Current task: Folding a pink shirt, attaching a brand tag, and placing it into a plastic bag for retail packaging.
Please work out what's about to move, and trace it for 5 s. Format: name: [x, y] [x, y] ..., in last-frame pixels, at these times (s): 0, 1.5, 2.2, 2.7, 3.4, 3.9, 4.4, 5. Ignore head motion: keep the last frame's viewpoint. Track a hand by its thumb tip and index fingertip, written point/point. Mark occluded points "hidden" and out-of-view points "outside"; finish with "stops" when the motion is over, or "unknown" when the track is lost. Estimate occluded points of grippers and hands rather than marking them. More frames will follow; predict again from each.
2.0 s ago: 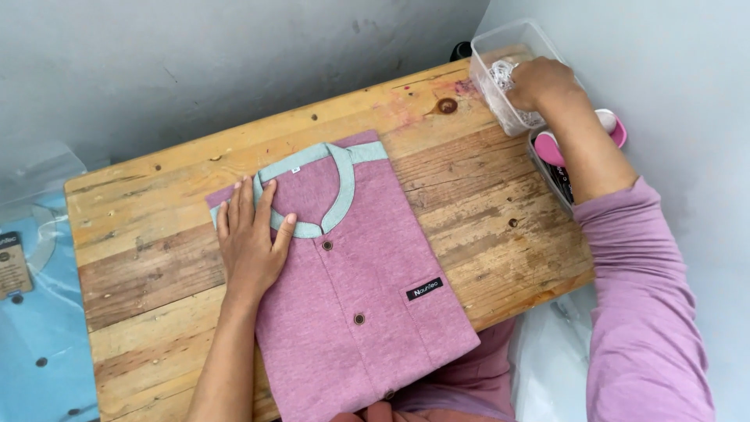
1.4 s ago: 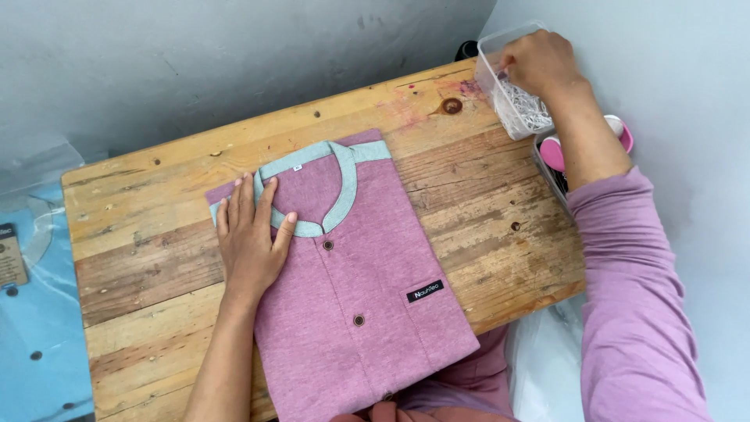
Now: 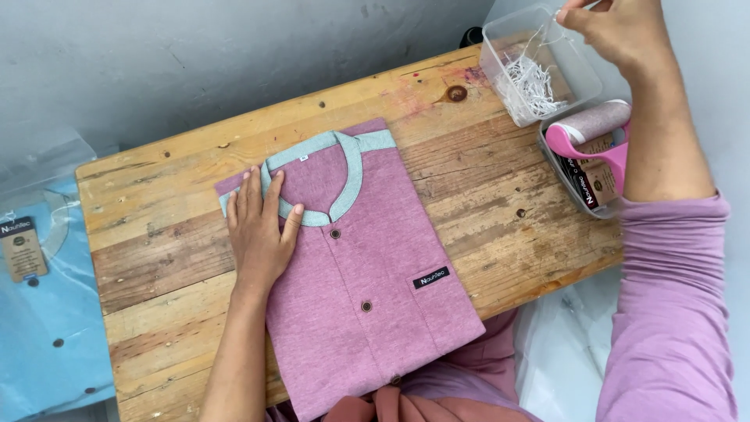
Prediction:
white tag string: [541, 35] [376, 180] [357, 193] [373, 195] [380, 187] [367, 181] [532, 55] hidden
white tag string: hidden hidden hidden hidden [471, 120] [390, 191] [387, 181] [384, 169]
left hand: [301, 205]/[279, 172] [368, 206]/[378, 198] [364, 208]/[369, 204] [370, 205]/[375, 201] [384, 200]/[388, 197] [379, 193]/[385, 182] [392, 384]/[415, 339] [393, 418]/[414, 358]
right hand: [560, 20]/[567, 18] [415, 155]/[398, 116] [581, 61]/[578, 31] [562, 80]/[567, 79] [475, 155]/[467, 155] [395, 217]/[390, 213] [550, 71]/[554, 73] [386, 169]/[384, 169]

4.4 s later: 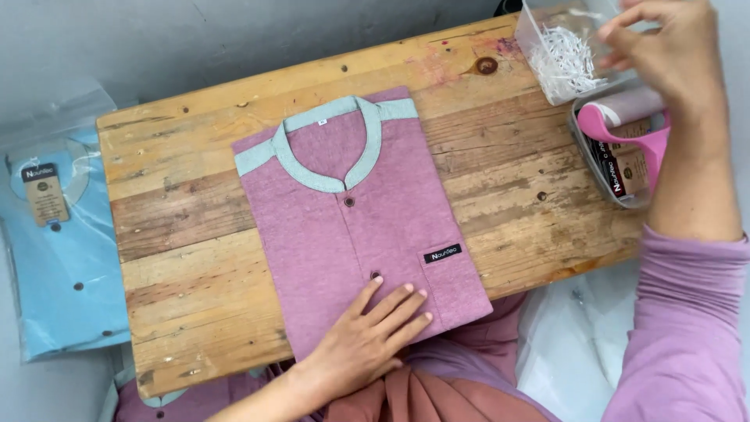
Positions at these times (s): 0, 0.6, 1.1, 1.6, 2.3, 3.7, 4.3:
white tag string: [415, 143] [412, 131] [383, 138] [368, 159] [369, 188] [342, 132] [351, 134]
left hand: [401, 348]/[427, 307] [399, 379]/[424, 325] [382, 179]/[374, 171] [359, 168]/[358, 162] [366, 174]/[365, 167] [338, 139]/[337, 123] [336, 137]/[336, 122]
right hand: [604, 34]/[608, 38] [414, 131]/[412, 130] [381, 147]/[380, 149] [373, 168]/[374, 173] [377, 173]/[374, 178] [349, 132]/[349, 128] [347, 131]/[350, 132]

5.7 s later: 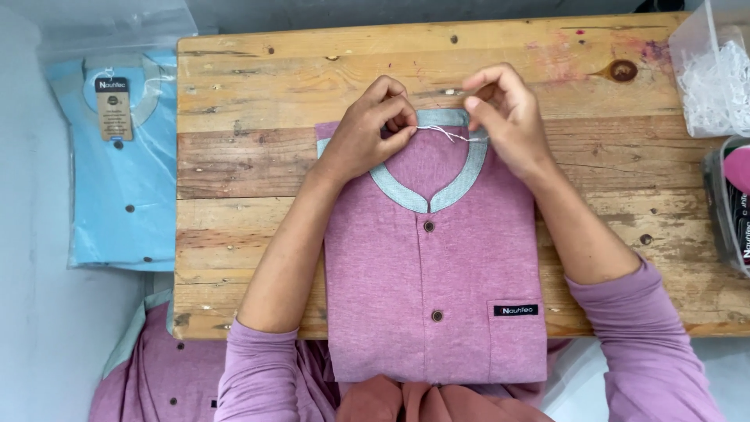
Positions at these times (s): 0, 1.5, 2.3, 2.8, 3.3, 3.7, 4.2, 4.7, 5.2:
white tag string: [442, 131] [426, 127] [425, 128] [434, 124] [434, 125] [429, 130] [425, 136] [407, 126] [404, 129]
black and brown brand hang tag: hidden hidden hidden hidden outside outside [573, 201] [431, 219] [431, 219]
left hand: [412, 130]/[411, 129] [403, 128]/[400, 136] [396, 105]/[410, 102] [412, 105]/[415, 102] [414, 107]/[415, 104] [407, 108]/[411, 110] [399, 110]/[409, 119] [393, 128]/[397, 121] [402, 128]/[399, 124]
right hand: [466, 105]/[464, 96] [453, 129]/[458, 128] [688, 181]/[684, 168] outside outside outside [588, 193]/[597, 212] [417, 134]/[413, 122] [426, 116]/[416, 94]

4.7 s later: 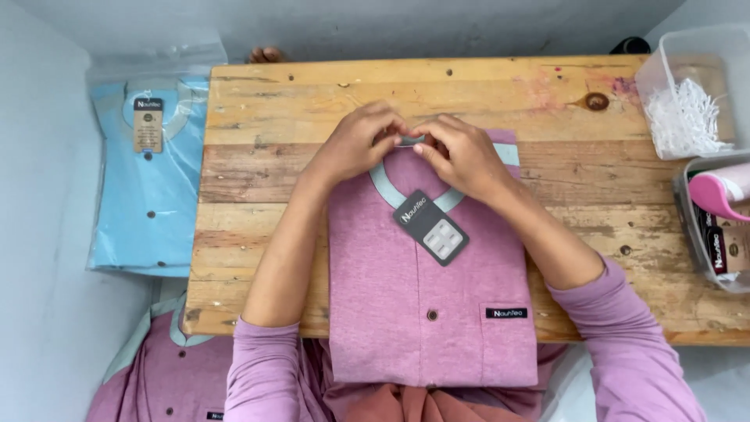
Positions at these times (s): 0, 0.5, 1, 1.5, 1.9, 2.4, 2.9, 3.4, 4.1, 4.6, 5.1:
white tag string: [408, 143] [405, 146] [411, 160] [410, 164] [408, 150] [410, 143] hidden hidden hidden [418, 149] [414, 149]
black and brown brand hang tag: [430, 227] [430, 227] [430, 227] [430, 229] [407, 180] [416, 176] [416, 179] [418, 178] [413, 176] [410, 177] [427, 179]
left hand: [396, 145]/[399, 138] [403, 146]/[401, 142] [410, 143]/[409, 140] [409, 203]/[384, 196] [392, 168]/[385, 152] [404, 163]/[400, 142] [406, 165]/[403, 144] [396, 151]/[401, 137] [402, 149]/[400, 144] [400, 153]/[391, 154] [399, 148]/[410, 147]
right hand: [416, 150]/[413, 140] [425, 136]/[416, 117] [415, 144]/[406, 141] [410, 146]/[410, 146] [410, 148]/[410, 145] [414, 141]/[411, 141] [414, 143]/[412, 143] [413, 145]/[409, 143] [412, 144]/[408, 141] [449, 142]/[441, 131] [436, 150]/[440, 145]

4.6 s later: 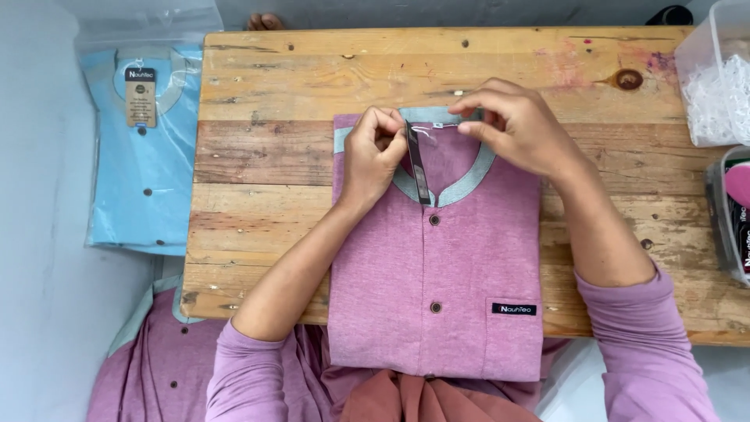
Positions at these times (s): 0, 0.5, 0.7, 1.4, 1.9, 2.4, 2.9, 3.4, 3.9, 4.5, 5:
white tag string: [427, 130] [422, 129] [423, 129] [428, 126] [401, 118] [472, 88] [463, 98] [449, 117] [445, 116] stops
black and brown brand hang tag: [417, 162] [436, 164] [439, 163] [426, 168] [425, 163] [436, 151] [414, 169] [419, 144] [403, 157] [426, 145] [427, 144]
left hand: [408, 134]/[397, 136] [406, 129]/[419, 128] [402, 127]/[422, 128] [407, 131]/[412, 129] [388, 107]/[390, 104] [465, 89]/[463, 92] [459, 119]/[466, 95] [438, 125]/[434, 135] [426, 126]/[424, 119] [443, 114]/[439, 109] [436, 117]/[434, 118]
right hand: [461, 123]/[453, 110] [447, 130]/[452, 126] [446, 136]/[451, 124] [443, 125]/[451, 123] [446, 121]/[455, 119] [480, 82]/[480, 80] [472, 87]/[482, 90] [469, 119]/[470, 123] [433, 136]/[444, 137] [443, 107]/[444, 110] [447, 112]/[460, 100]

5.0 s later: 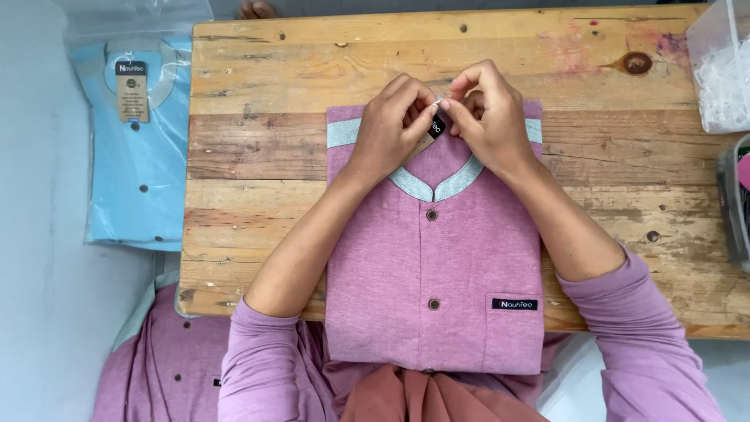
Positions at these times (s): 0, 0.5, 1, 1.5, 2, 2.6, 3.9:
white tag string: [438, 103] [431, 109] [432, 106] [433, 107] [439, 98] [455, 135] [455, 135]
black and brown brand hang tag: [424, 137] [407, 146] [409, 147] [420, 137] [424, 133] [424, 163] [423, 154]
left hand: [432, 108]/[431, 109] [431, 112]/[423, 117] [427, 112]/[425, 117] [427, 104]/[422, 115] [442, 107]/[442, 106] [423, 188]/[417, 162] [390, 266]/[374, 212]
right hand: [445, 102]/[458, 90] [439, 117]/[439, 111] [437, 110]/[440, 110] [440, 106]/[443, 108] [447, 96]/[450, 98] [484, 75]/[482, 59] [513, 277]/[533, 230]

